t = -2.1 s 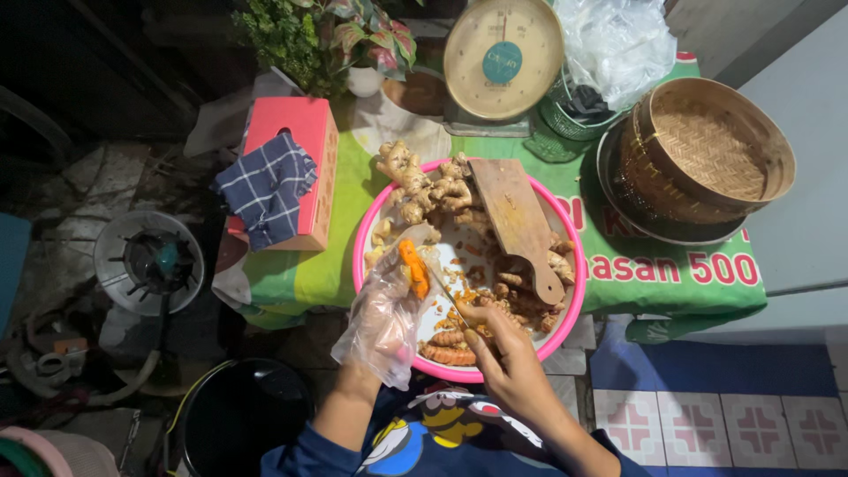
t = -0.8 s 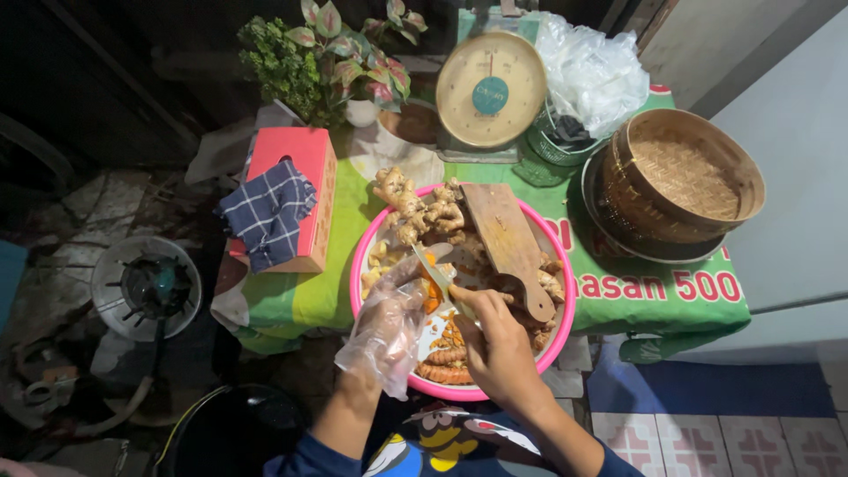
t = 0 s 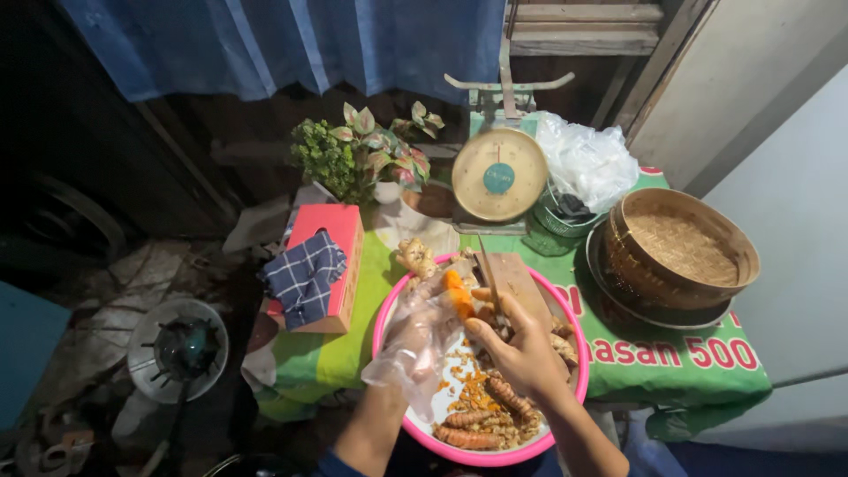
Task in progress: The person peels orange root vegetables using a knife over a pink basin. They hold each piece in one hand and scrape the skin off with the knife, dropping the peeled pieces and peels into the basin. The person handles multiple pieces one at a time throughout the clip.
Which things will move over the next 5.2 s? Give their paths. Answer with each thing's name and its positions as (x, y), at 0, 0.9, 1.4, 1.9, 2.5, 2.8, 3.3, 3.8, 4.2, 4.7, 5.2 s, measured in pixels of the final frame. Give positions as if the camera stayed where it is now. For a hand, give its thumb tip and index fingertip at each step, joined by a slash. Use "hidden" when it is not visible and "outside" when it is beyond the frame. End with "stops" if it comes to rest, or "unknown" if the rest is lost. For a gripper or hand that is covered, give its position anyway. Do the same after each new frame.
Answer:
kitchen knife: (492, 289) (469, 374) (469, 374) (469, 374) (449, 325) (453, 331) (494, 301) (491, 304) (492, 314) (457, 331) (454, 331)
orange turmeric root: (458, 295) hidden hidden hidden (435, 319) (440, 315) (443, 312) (455, 317) (439, 316) (442, 320) (444, 325)
left hand: (452, 293)/(459, 270) (462, 326)/(452, 284) (471, 293)/(432, 230) (469, 298)/(429, 234) (421, 321)/(419, 320) (429, 331)/(429, 320) (428, 330)/(431, 311) (436, 324)/(438, 295) (428, 316)/(436, 293) (415, 318)/(440, 298) (432, 329)/(445, 306)
right hand: (471, 323)/(472, 296) (471, 341)/(477, 300) (475, 300)/(516, 237) (473, 303)/(508, 241) (457, 352)/(462, 320) (461, 357)/(464, 322) (483, 321)/(477, 312) (476, 329)/(467, 339) (492, 325)/(477, 317) (463, 347)/(460, 308) (462, 348)/(460, 310)

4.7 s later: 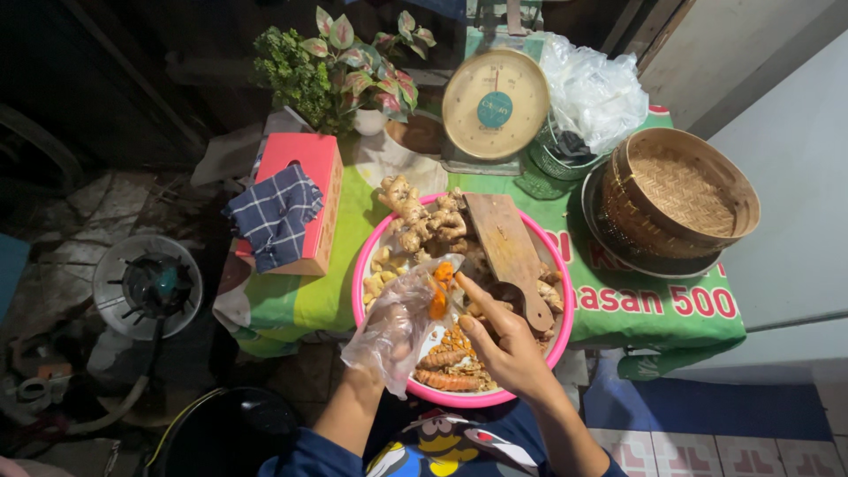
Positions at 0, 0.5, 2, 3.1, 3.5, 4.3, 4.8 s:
kitchen knife: (458, 305) (454, 301) (467, 300) (456, 296) (450, 303) (468, 296) (476, 292)
orange turmeric root: (440, 289) (441, 292) (444, 284) (428, 276) (430, 277) (436, 281) (438, 316)
left hand: (410, 287)/(437, 263) (428, 296)/(442, 270) (428, 282)/(437, 260) (420, 279)/(426, 253) (417, 277)/(427, 248) (426, 282)/(429, 254) (398, 278)/(406, 270)
right hand: (464, 320)/(461, 276) (461, 318)/(460, 277) (474, 307)/(469, 281) (473, 328)/(468, 294) (468, 330)/(460, 300) (477, 305)/(472, 287) (469, 311)/(472, 297)

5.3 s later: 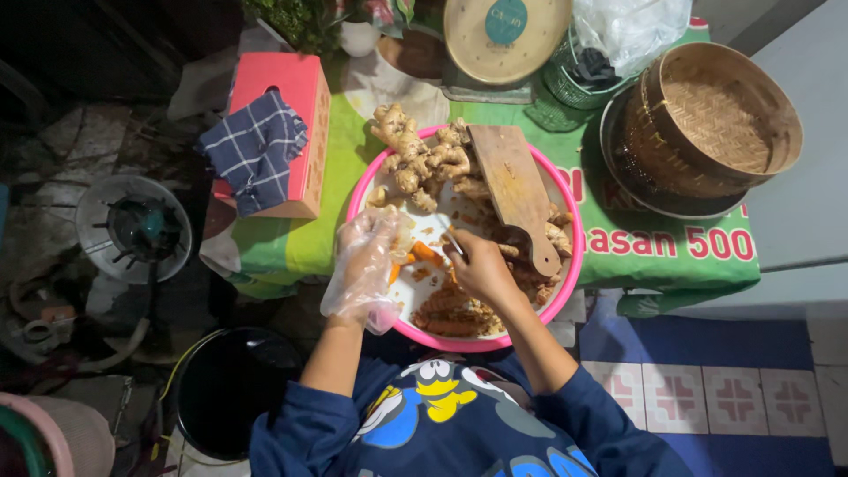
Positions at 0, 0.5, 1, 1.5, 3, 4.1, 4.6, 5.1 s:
kitchen knife: (453, 244) (509, 216) (501, 214) (512, 210) (451, 256) stops
slender turmeric root: hidden hidden (458, 293) (458, 297) (443, 218) (445, 223) (446, 228) (444, 229)
left hand: (397, 216)/(404, 220) (454, 299)/(450, 292) (444, 311)/(461, 297) (445, 315)/(456, 298) (421, 217)/(434, 198) (431, 239)/(443, 199) (437, 243)/(452, 201) (428, 248)/(447, 203)
right hand: (450, 250)/(448, 236) (506, 243)/(494, 219) (508, 236)/(509, 207) (518, 236)/(504, 215) (462, 288)/(462, 240) (462, 276)/(463, 241) (463, 276)/(456, 250) (463, 280)/(457, 242)

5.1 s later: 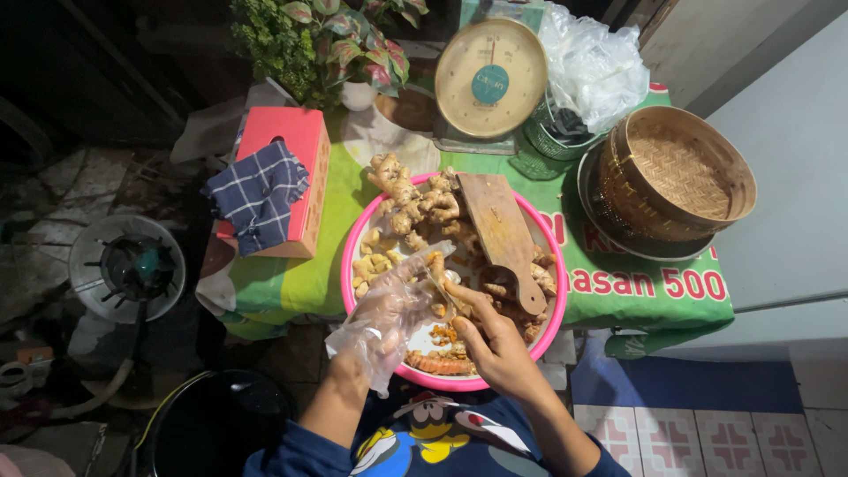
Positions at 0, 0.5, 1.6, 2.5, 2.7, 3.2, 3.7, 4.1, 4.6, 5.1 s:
kitchen knife: (445, 295) (448, 292) (455, 287) (464, 270) (460, 275) (440, 304) (439, 301) (438, 293) (443, 294) (448, 288)
slender turmeric root: (437, 274) (440, 282) (448, 292) (428, 283) (431, 280) (424, 265) (430, 271) (435, 276) (437, 278) (441, 285)
left hand: (422, 292)/(440, 250) (431, 296)/(443, 255) (444, 299)/(456, 264) (418, 279)/(433, 250) (416, 279)/(424, 254) (412, 275)/(416, 245) (414, 274)/(420, 249) (421, 282)/(429, 249) (414, 268)/(430, 255) (422, 285)/(433, 262)
right hand: (456, 323)/(449, 286) (455, 315)/(450, 280) (461, 303)/(457, 268) (478, 296)/(475, 294) (476, 299)/(476, 299) (453, 331)/(450, 292) (450, 326)/(448, 296) (452, 321)/(447, 284) (458, 322)/(451, 281) (454, 309)/(452, 274)

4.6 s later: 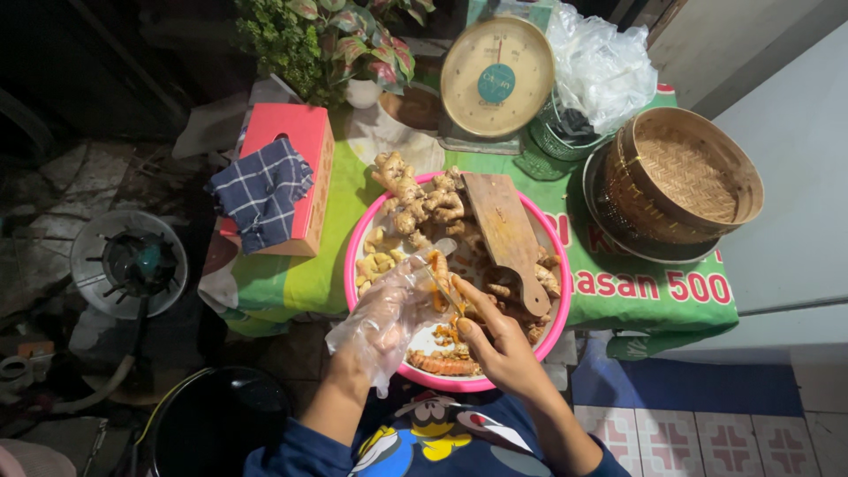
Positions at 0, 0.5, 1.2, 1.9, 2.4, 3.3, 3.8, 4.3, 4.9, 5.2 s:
kitchen knife: (447, 294) (451, 288) (457, 284) (460, 296) (475, 285) (428, 295) (437, 294) (436, 278) (438, 272) (438, 270)
slender turmeric root: (440, 278) (445, 286) (451, 299) (426, 271) (420, 265) (428, 262) (432, 269) (440, 278) (443, 284) (445, 287)
left hand: (417, 268)/(433, 255) (425, 285)/(436, 262) (442, 293)/(461, 268) (413, 268)/(428, 243) (407, 265)/(413, 237) (399, 271)/(412, 247) (413, 273)/(427, 245) (422, 280)/(431, 252) (433, 286)/(444, 255) (434, 289)/(446, 258)
right hand: (461, 323)/(455, 281) (458, 310)/(456, 274) (464, 302)/(458, 273) (464, 298)/(459, 277) (487, 280)/(459, 286) (449, 324)/(445, 284) (452, 318)/(446, 279) (453, 309)/(449, 272) stops

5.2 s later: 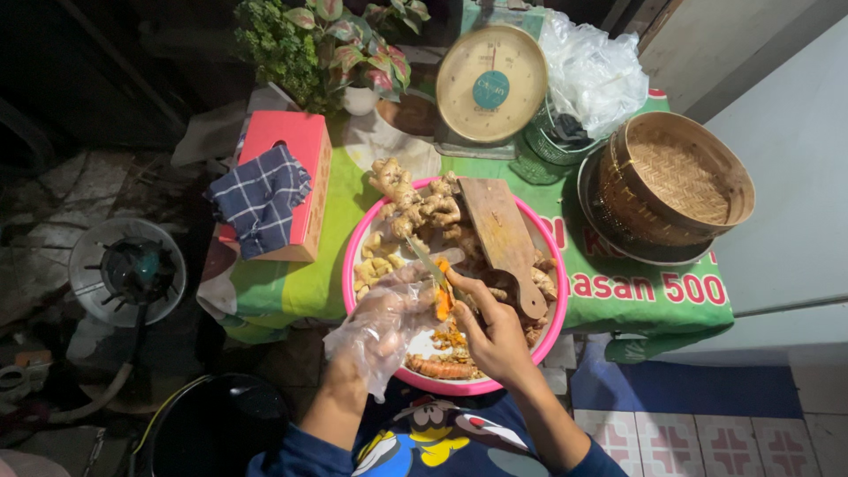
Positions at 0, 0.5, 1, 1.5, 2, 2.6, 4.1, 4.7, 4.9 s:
kitchen knife: (436, 273) (440, 271) (468, 267) (468, 280) (471, 283) (428, 304) (440, 293) (443, 289) (454, 286)
slender turmeric root: (443, 289) (445, 291) (434, 291) (415, 278) (419, 272) (418, 269) (428, 274) (439, 287) (446, 292)
left hand: (431, 291)/(444, 261) (428, 293)/(444, 265) (418, 287)/(437, 265) (406, 273)/(418, 251) (408, 271)/(415, 245) (404, 272)/(410, 246) (418, 281)/(431, 244) (429, 292)/(445, 256) (437, 296)/(454, 261)
right hand: (455, 307)/(450, 274) (461, 303)/(455, 266) (483, 290)/(468, 280) (481, 294)/(469, 297) (474, 314)/(473, 298) (442, 331)/(440, 289) (455, 322)/(449, 281) (455, 316)/(453, 284) (463, 303)/(456, 279)

